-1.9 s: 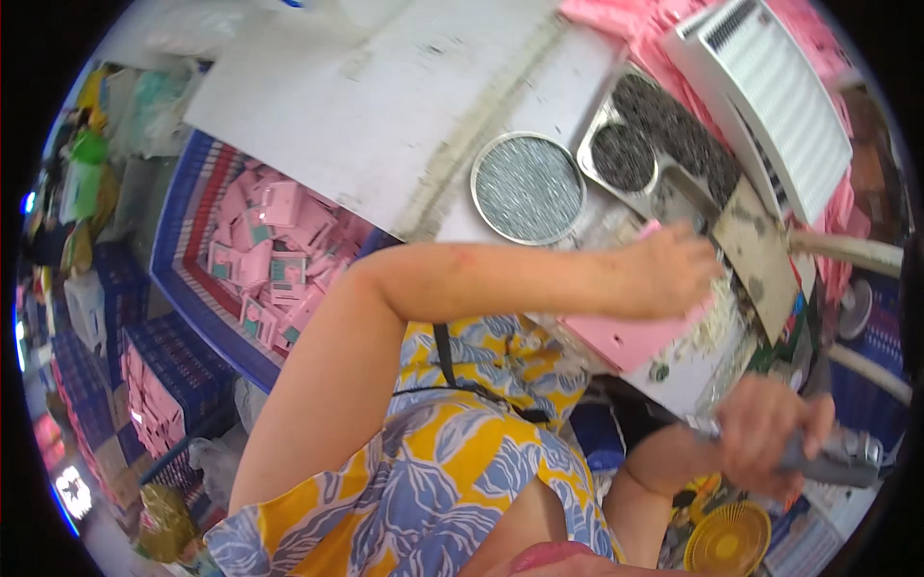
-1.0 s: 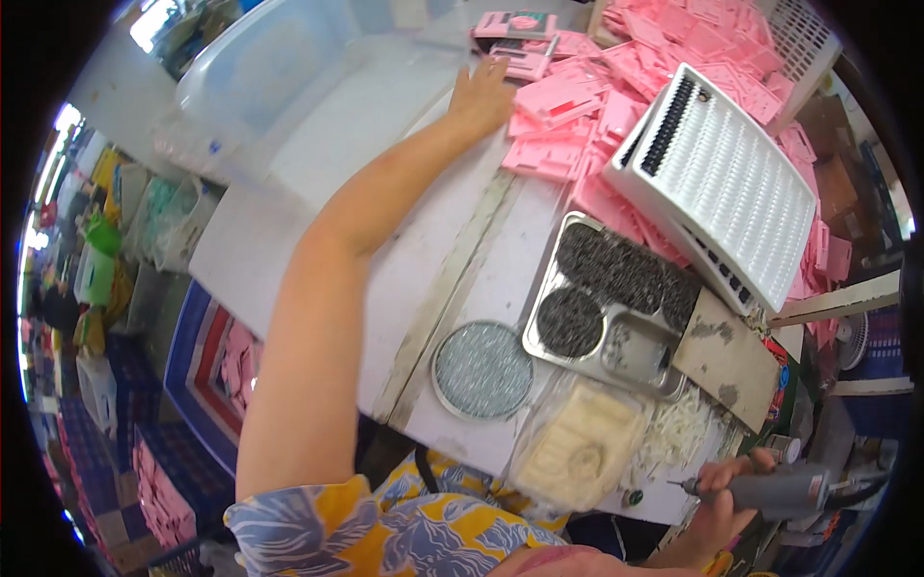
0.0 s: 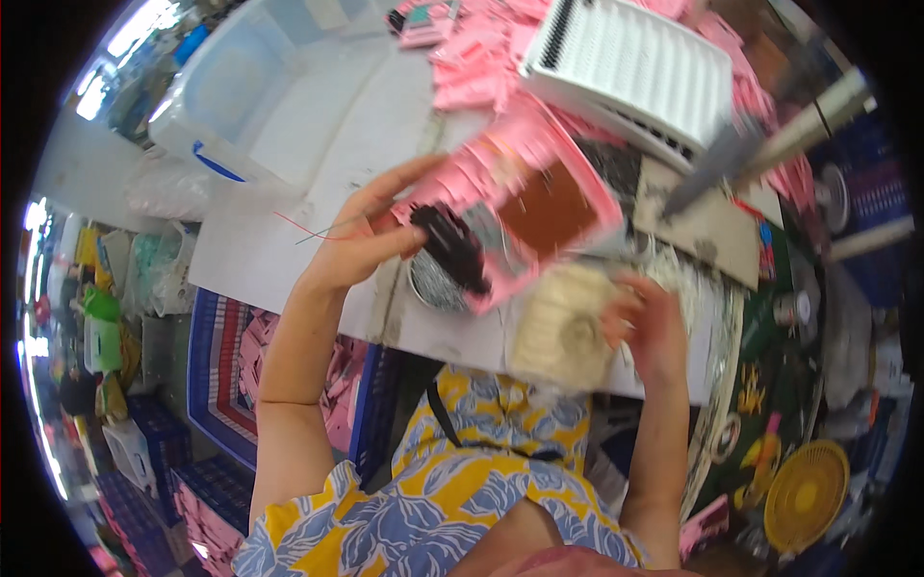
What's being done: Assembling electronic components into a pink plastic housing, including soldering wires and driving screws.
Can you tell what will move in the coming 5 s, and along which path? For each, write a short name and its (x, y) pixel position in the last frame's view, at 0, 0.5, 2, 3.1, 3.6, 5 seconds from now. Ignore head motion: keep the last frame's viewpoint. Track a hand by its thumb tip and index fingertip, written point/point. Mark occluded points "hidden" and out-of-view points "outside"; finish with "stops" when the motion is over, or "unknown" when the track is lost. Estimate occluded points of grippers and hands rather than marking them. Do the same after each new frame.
open pink housing with circuit board: (513, 202) (565, 326) (563, 312) (565, 309) (566, 304) (562, 316)
left hand: (419, 238)/(434, 166) (560, 248)/(587, 194) (530, 371)/(530, 358) (500, 380)/(490, 377) (515, 374)/(522, 356) (507, 376)/(535, 365)
right hand: (674, 284)/(616, 279) (602, 336)/(605, 292) (597, 318)/(604, 320) (530, 375)/(535, 360) (541, 388)/(539, 363) (618, 361)/(625, 352)

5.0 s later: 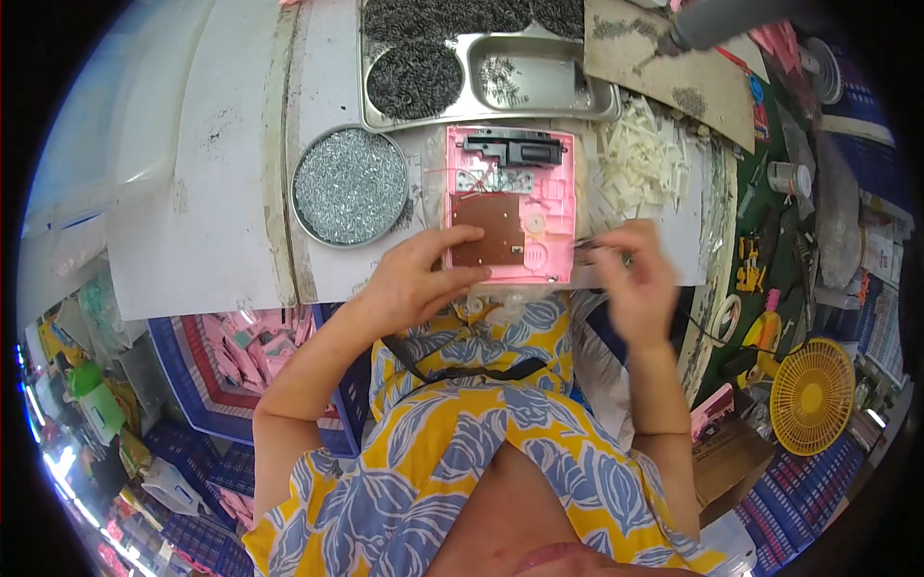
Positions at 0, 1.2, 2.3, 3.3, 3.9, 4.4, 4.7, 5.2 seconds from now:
small round speaker: (588, 247) (535, 255) stops
white plastic latch: hidden (667, 178) (572, 282) (649, 231) (571, 225) (551, 224) (536, 219) (550, 224)
small metal coil spring: hidden hidden (542, 275) (622, 209) (541, 222) (529, 223) hidden hidden
left hand: (458, 293)/(487, 275) (510, 93)/(500, 81) (533, 277)/(544, 283) (549, 242)/(544, 236) (501, 258)/(504, 251) (499, 252)/(503, 245) (500, 265)/(509, 252) (496, 265)/(502, 255)
right hand: (594, 255)/(602, 243) (658, 187)/(666, 169) (549, 282)/(564, 266) (647, 248)/(637, 211) (579, 240)/(581, 215) (565, 237)/(566, 217) (547, 238)/(544, 218) (690, 132)/(703, 134)

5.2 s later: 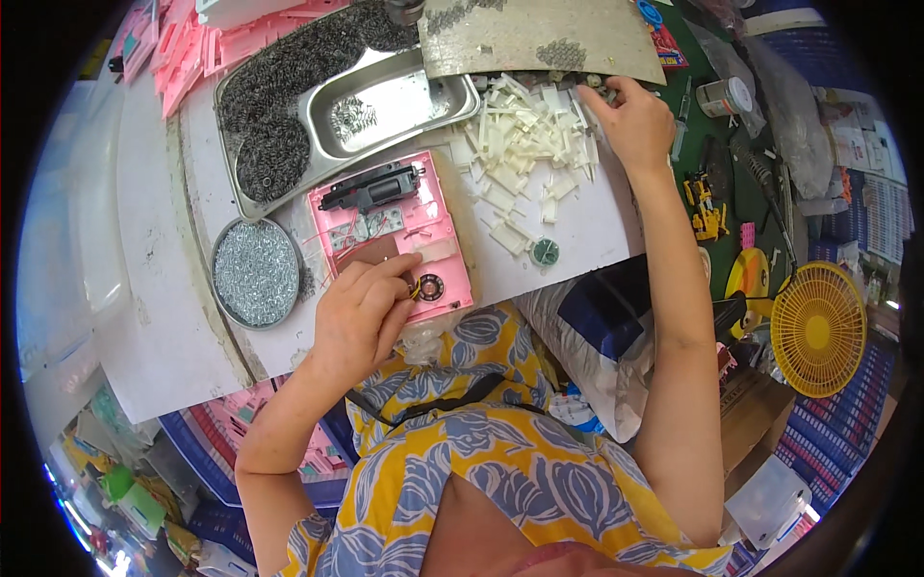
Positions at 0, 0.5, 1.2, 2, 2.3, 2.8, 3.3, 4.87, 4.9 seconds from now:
small silver motor: (606, 91) (531, 213) (592, 191) (592, 225) (556, 244) (567, 251) (484, 294) (457, 303) (457, 301)
left hand: (403, 304)/(401, 295) (495, 230)/(490, 191) (561, 197)/(574, 187) (526, 24)/(510, 21) (482, 217)/(494, 202) (456, 329)/(462, 307) (467, 323)/(453, 289) (428, 319)/(426, 312) (426, 318)/(425, 312)
right hand: (590, 87)/(608, 84) (533, 222)/(532, 188) (585, 203)/(580, 163) (587, 250)/(582, 207) (560, 265)/(549, 233) (560, 272)/(553, 227) (485, 317)/(467, 270) (467, 312)/(449, 291) (467, 309)/(448, 287)

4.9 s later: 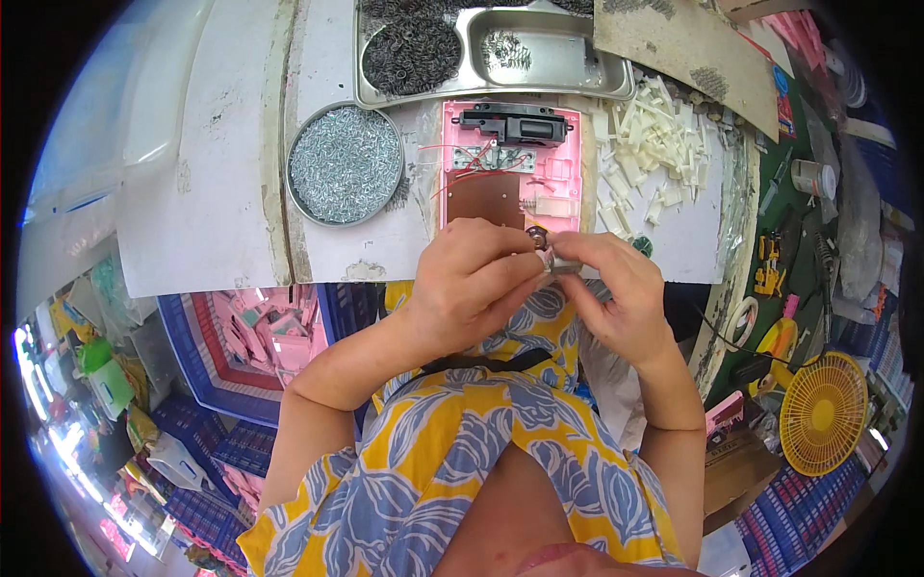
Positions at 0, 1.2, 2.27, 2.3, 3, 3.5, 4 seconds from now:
small silver motor: (563, 264) hidden hidden hidden (559, 167) stops
left hand: (524, 270)/(534, 262) (424, 208)/(422, 196) (501, 262)/(500, 250) (501, 262)/(499, 251) (541, 232)/(555, 209) (453, 164)/(446, 152) (456, 145)/(451, 145)
right hand: (564, 275)/(564, 247) (518, 184)/(523, 172) (533, 181)/(540, 177) (535, 183)/(541, 180) (564, 247)/(567, 234) (579, 217)/(581, 209) (572, 246)/(578, 241)

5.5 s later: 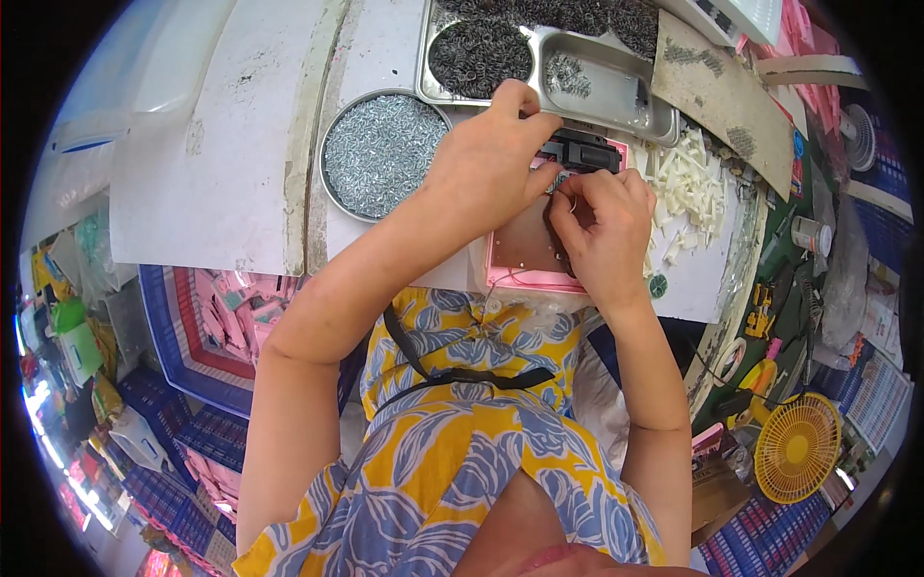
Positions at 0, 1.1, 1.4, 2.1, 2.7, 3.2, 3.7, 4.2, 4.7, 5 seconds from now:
black-handled soldering iron: hidden hidden hidden hidden hidden (797, 399) (681, 310) (664, 296) (663, 296) (647, 298)
left hand: (544, 160)/(551, 117) (542, 167)/(544, 120) (481, 193)/(484, 137) (594, 237)/(637, 192) (578, 218)/(591, 208) (589, 213)/(586, 205) (585, 206)/(589, 193) stops
right hand: (560, 200)/(564, 196) (546, 222)/(560, 218) (557, 261)/(567, 250) (622, 233)/(622, 214) (775, 337)/(780, 321) (806, 377)/(803, 369) (670, 309)/(686, 290) (647, 290)/(664, 274) (644, 287)/(662, 273) (631, 291)/(648, 280)

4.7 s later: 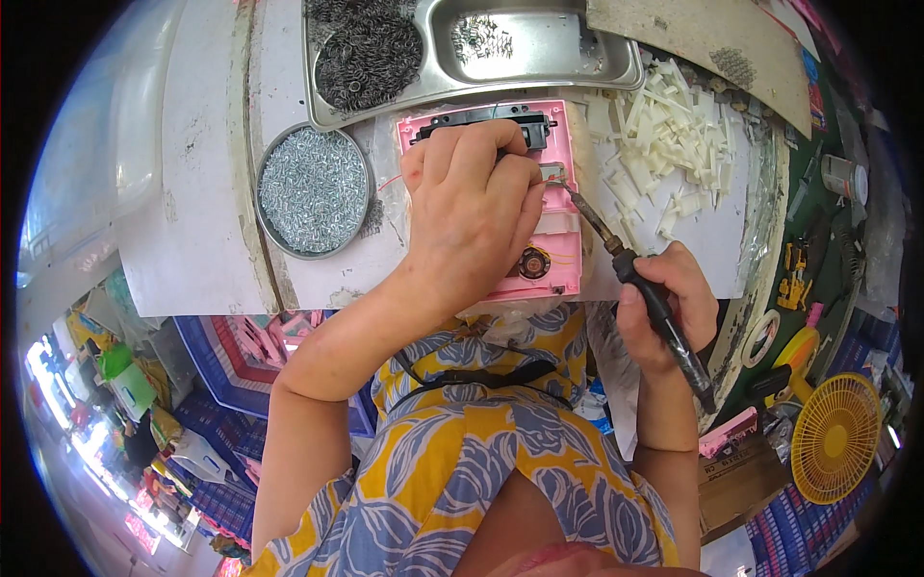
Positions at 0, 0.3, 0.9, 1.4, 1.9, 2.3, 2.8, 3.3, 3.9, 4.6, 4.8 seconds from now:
right hand: (620, 280)/(640, 261) (609, 284)/(620, 275) (613, 282)/(622, 271) (635, 287)/(653, 272) (639, 281)/(655, 266) (629, 284)/(644, 268) (622, 282)/(637, 265) (633, 283)/(650, 265) (639, 278)/(656, 261) (624, 264)/(637, 246) (621, 265)/(634, 249)

